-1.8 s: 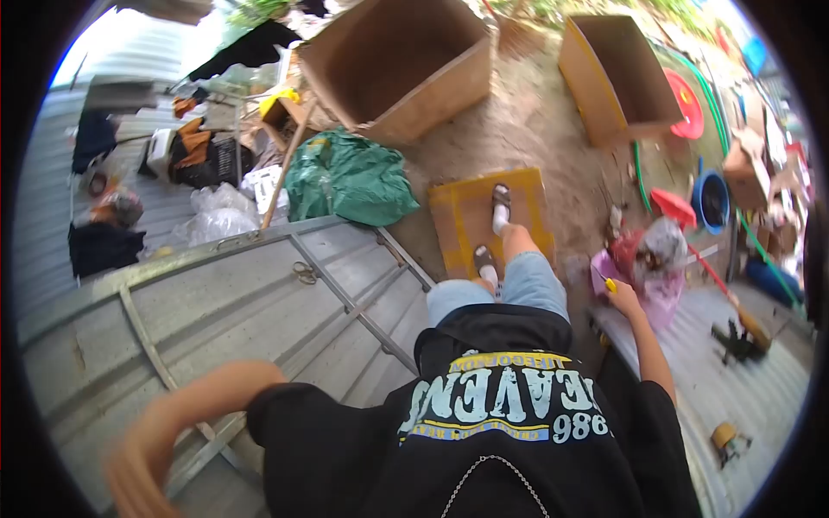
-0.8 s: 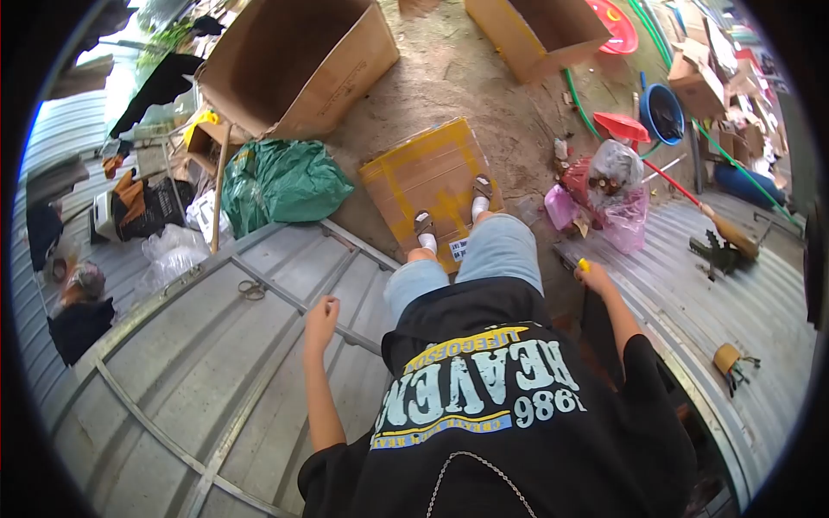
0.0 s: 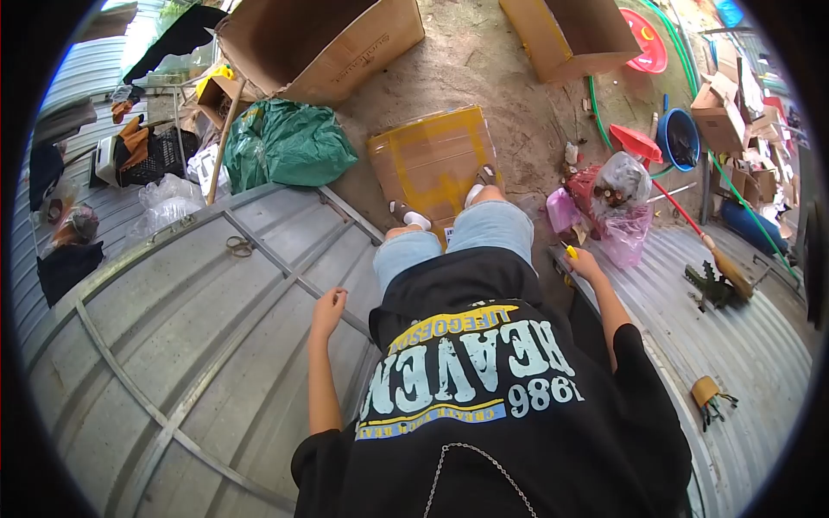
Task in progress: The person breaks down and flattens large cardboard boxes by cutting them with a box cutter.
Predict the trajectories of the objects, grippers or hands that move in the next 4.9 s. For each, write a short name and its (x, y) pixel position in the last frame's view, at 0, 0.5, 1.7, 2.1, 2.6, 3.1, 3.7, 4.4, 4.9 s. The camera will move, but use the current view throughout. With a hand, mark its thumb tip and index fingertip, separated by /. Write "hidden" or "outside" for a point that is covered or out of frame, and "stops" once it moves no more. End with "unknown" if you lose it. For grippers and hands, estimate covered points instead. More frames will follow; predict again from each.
yellow box cutter: (571, 253) (596, 240) (583, 165) (566, 51) outside (547, 32) outside outside outside
open cardboard box with yellow tape: (570, 34) (570, 34) (570, 34) (570, 34) (570, 34) (570, 34) (567, 36) (556, 0) outside
left hand: (345, 294)/(344, 294) (349, 262)/(349, 260) (313, 176)/(314, 181) (362, 61)/(361, 66) (366, 26)/(364, 35) (352, 19)/(354, 24) (351, 29)/(351, 36) outside unknown
right hand: (565, 255)/(569, 258) (587, 241)/(589, 245) (577, 174)/(581, 172) (560, 54)/(564, 56) outside (536, 34)/(538, 39) outside outside outside

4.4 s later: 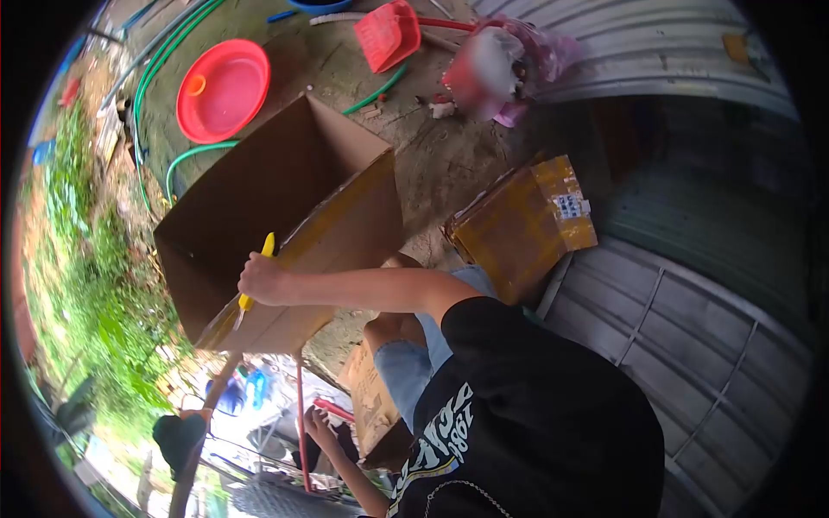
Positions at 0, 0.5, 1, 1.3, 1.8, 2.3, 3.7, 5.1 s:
yellow box cutter: (256, 272) (273, 345) (457, 382) (548, 417) (517, 454) outside (355, 504) hidden
open cardboard box with yellow tape: (285, 233) (248, 252) (355, 190) (531, 239) (604, 333) (597, 408) (479, 416) (512, 491)
left hand: (314, 412)/(314, 408) (175, 446)/(159, 418) (156, 197)/(159, 207) (647, 255)/(645, 244) (715, 416)/(719, 406) (709, 438)/(710, 437) (595, 339)/(591, 338) (633, 444)/(623, 445)
right hand: (257, 291)/(259, 291) (270, 361)/(267, 361) (444, 392)/(445, 391) (537, 417)/(558, 410) (528, 445)/(525, 447) (482, 513)/(477, 514) (367, 512)/(364, 505) outside

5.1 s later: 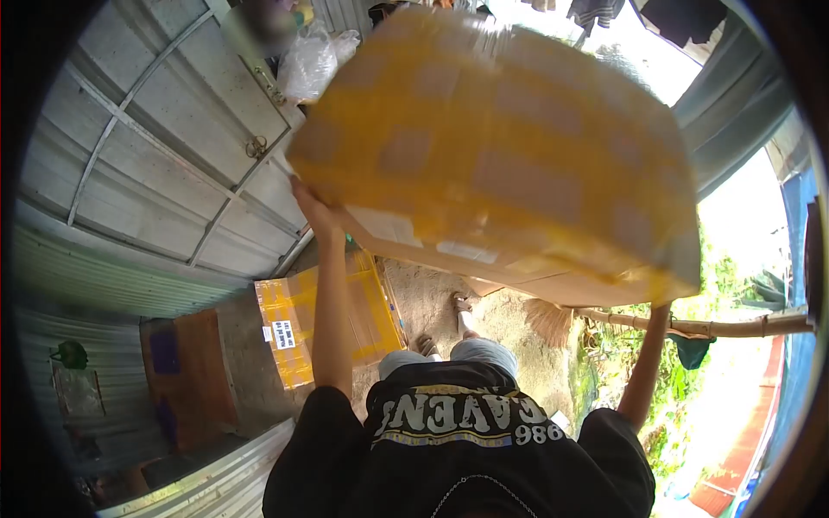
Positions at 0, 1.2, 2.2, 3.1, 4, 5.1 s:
yellow box cutter: hidden (399, 117) (391, 129) (418, 137) (578, 182) (650, 222)
open cardboard box with yellow tape: (499, 162) (477, 182) (449, 168) (457, 169) (520, 189) (532, 186)
left hand: (296, 177)/(310, 162) (336, 202)/(330, 196) (424, 271)/(426, 221) (422, 271)/(430, 218) (421, 257)/(432, 210) (469, 215)/(440, 185)
right hand: (670, 253)/(664, 250) (416, 126)/(408, 114) (396, 131)/(394, 122) (437, 139)/(424, 130) (587, 188)/(573, 174) (652, 190)/(645, 193)

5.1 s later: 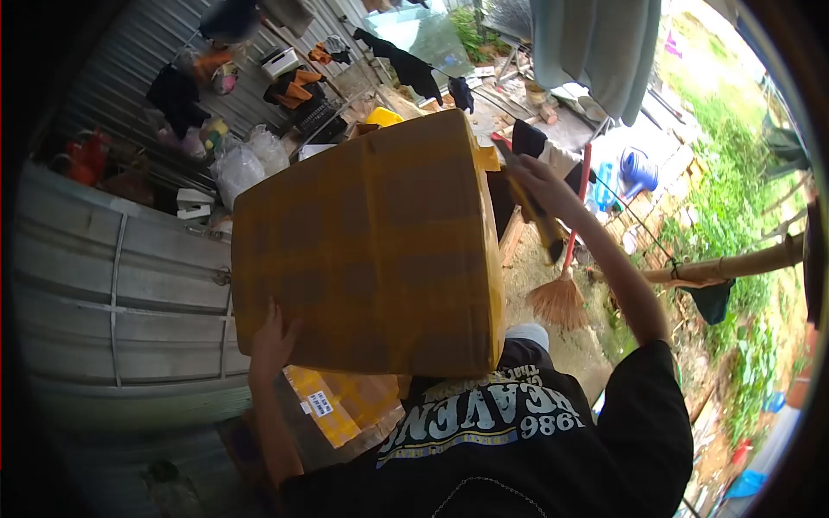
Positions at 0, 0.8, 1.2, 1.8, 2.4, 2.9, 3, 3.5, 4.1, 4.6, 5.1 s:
yellow box cutter: (534, 210) (508, 221) (506, 223) (552, 320) (567, 332) (504, 335) (496, 341) (490, 361) (503, 339) (506, 355) hidden
open cardboard box with yellow tape: (373, 249) (433, 270) (437, 269) (416, 249) (401, 241) (358, 276) (355, 277) (366, 281) (375, 292) (381, 293) (498, 308)
left hand: (301, 324)/(280, 305) (433, 163)/(433, 140) (431, 163)/(431, 141) (430, 126)/(427, 113) (468, 136)/(477, 122) (450, 241)/(471, 233) (451, 248)/(473, 244) (465, 260)/(481, 259) (465, 261)/(483, 251) (445, 256)/(480, 203) (461, 246)/(482, 215)
right hand: (514, 168)/(511, 174) (493, 174)/(487, 187) (489, 178)/(483, 189) (521, 286)/(524, 298) (537, 323)/(553, 314) (478, 322)/(497, 314) (476, 329)/(490, 320) (470, 339)/(483, 330) (479, 328)/(485, 316) (475, 335)/(487, 325) (467, 81)/(490, 63)

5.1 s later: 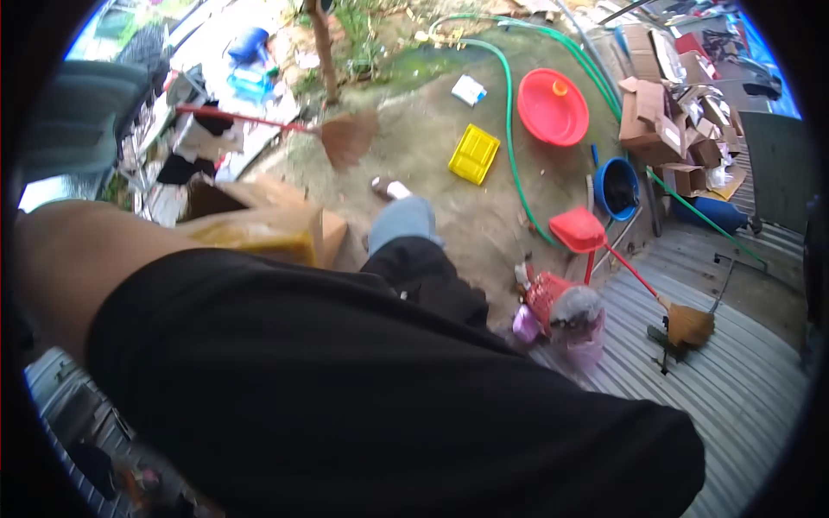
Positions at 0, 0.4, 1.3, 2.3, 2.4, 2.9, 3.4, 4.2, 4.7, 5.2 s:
yellow box cutter: hidden hidden (162, 234) (258, 502) (291, 506) (294, 488) (287, 488) (172, 476) (236, 483) outside
open cardboard box with yellow tape: (246, 236) (214, 351) (190, 386) (286, 487) (294, 493) (306, 492) (298, 485) (283, 481) (272, 480) (263, 489)
left hand: (170, 285)/(147, 262) (163, 300)/(140, 285) (134, 309)/(117, 306) (339, 487)/(340, 493) (343, 487)/(347, 494) (328, 479)/(337, 487) (325, 474)/(329, 484) (338, 474)/(338, 482) (326, 482)/(320, 486) (334, 478)/(327, 485)
right hand: (48, 288)/(41, 265) (96, 313)/(75, 296) (152, 263)/(149, 254) (260, 504)/(257, 500) (297, 509)/(289, 504) (316, 482)/(300, 480) (310, 483)/(294, 481) (187, 465)/(178, 467) (255, 477)/(237, 482) (210, 515)/(201, 517)

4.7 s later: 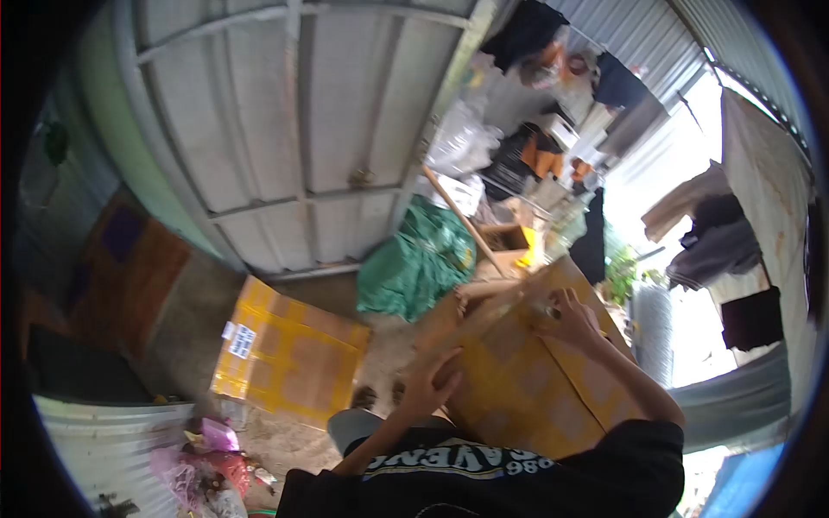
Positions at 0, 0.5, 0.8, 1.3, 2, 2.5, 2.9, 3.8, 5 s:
yellow box cutter: (560, 311) (619, 241) (665, 267) (649, 271) (653, 281) (652, 315) (580, 451) outside (595, 507)
open cardboard box with yellow tape: (531, 363) (557, 376) (595, 376) (604, 376) (579, 391) (577, 433) (580, 474) (576, 441) (610, 467)
left hand: (459, 376)/(457, 353) (446, 379)/(447, 354) (482, 370)/(498, 343) (583, 385)/(621, 344) (461, 476)/(474, 470) (495, 460)/(567, 442) (519, 430)/(586, 407) (591, 406)/(589, 382) (601, 483)/(596, 476)
right hand: (539, 333)/(552, 299) (607, 261)/(614, 240) (641, 245)/(645, 234) (633, 239)/(637, 235) (634, 244)/(637, 237) (634, 281)/(644, 269) (632, 507)/(656, 503) outside (592, 512)/(597, 505)

